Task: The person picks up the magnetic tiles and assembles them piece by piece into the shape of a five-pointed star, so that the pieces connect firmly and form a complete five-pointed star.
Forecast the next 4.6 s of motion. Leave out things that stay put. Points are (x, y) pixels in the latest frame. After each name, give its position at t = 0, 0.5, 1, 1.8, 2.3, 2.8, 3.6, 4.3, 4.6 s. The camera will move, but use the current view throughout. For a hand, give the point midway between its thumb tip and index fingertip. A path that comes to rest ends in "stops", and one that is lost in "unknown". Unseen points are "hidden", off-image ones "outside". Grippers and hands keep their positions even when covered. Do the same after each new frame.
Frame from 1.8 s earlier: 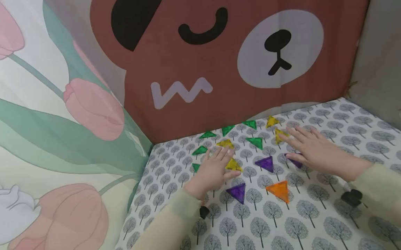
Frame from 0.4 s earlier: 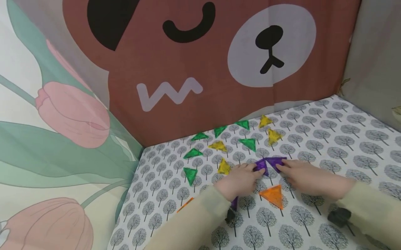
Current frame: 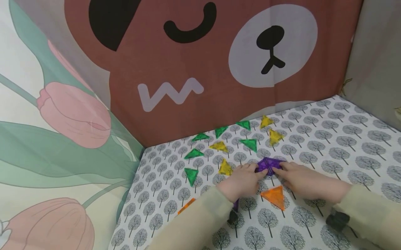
purple triangle tile: (236, 205) (236, 205) (236, 205) (236, 205) (236, 205) (232, 198) (251, 190) (259, 185) (262, 183)
orange triangle tile: (274, 196) (274, 197) (278, 191) (285, 172) (285, 172) (284, 172) (283, 169) stops
left hand: (268, 178) (268, 178) (269, 178) (269, 178) (258, 175) (235, 209) (254, 210) unknown
right hand: (278, 177) (281, 201) (290, 206) (294, 176) (294, 178) (293, 179) (289, 180) stops

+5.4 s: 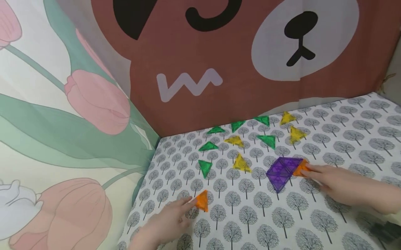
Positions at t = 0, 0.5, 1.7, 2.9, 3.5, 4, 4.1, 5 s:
orange triangle tile: (202, 201) (211, 204) (312, 199) (311, 183) (314, 182) (307, 176) stops
left hand: (197, 210) (210, 224) (307, 221) (278, 191) (286, 200) (265, 188) (248, 180) (209, 171)
right hand: (311, 181) (311, 184) (311, 171) (311, 174) (312, 171) (302, 157) (299, 154) (237, 170)

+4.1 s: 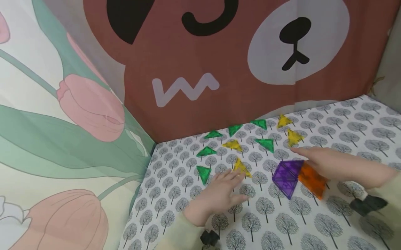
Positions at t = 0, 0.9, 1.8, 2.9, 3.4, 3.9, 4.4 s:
green triangle tile: (204, 173) (204, 173) (215, 178) (215, 181) (213, 181) (214, 179) (217, 174)
yellow triangle tile: (240, 168) (237, 165) (239, 175) (240, 176) (239, 176) (237, 175) (229, 173)
left hand: (250, 186) (208, 176) (221, 190) (219, 194) (215, 191) (214, 187) (217, 179)
right hand: (299, 157) (238, 175) (238, 191) (241, 193) (243, 192) (243, 190) (237, 184)

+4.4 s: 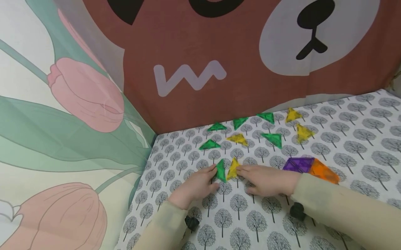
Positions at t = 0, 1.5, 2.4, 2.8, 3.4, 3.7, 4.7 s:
green triangle tile: (210, 144) (210, 144) (213, 146) (216, 145) (220, 145) stops
yellow triangle tile: (238, 139) (238, 139) (236, 140) (232, 143) (226, 144) stops
left hand: (221, 175) (220, 170) (210, 149) (214, 149) (217, 148) (217, 150) (216, 129)
right hand: (242, 181) (232, 170) (242, 140) (237, 146) (230, 146) (231, 147) (248, 121)

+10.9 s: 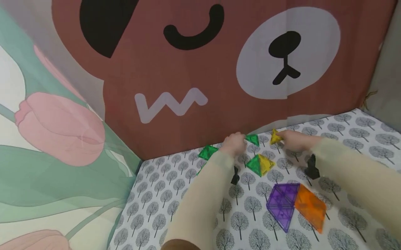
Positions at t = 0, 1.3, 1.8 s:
yellow triangle tile: (276, 137) (261, 142) (263, 142)
left hand: (247, 141) (253, 152) (251, 154)
right hand: (282, 140) (268, 147) (271, 142)

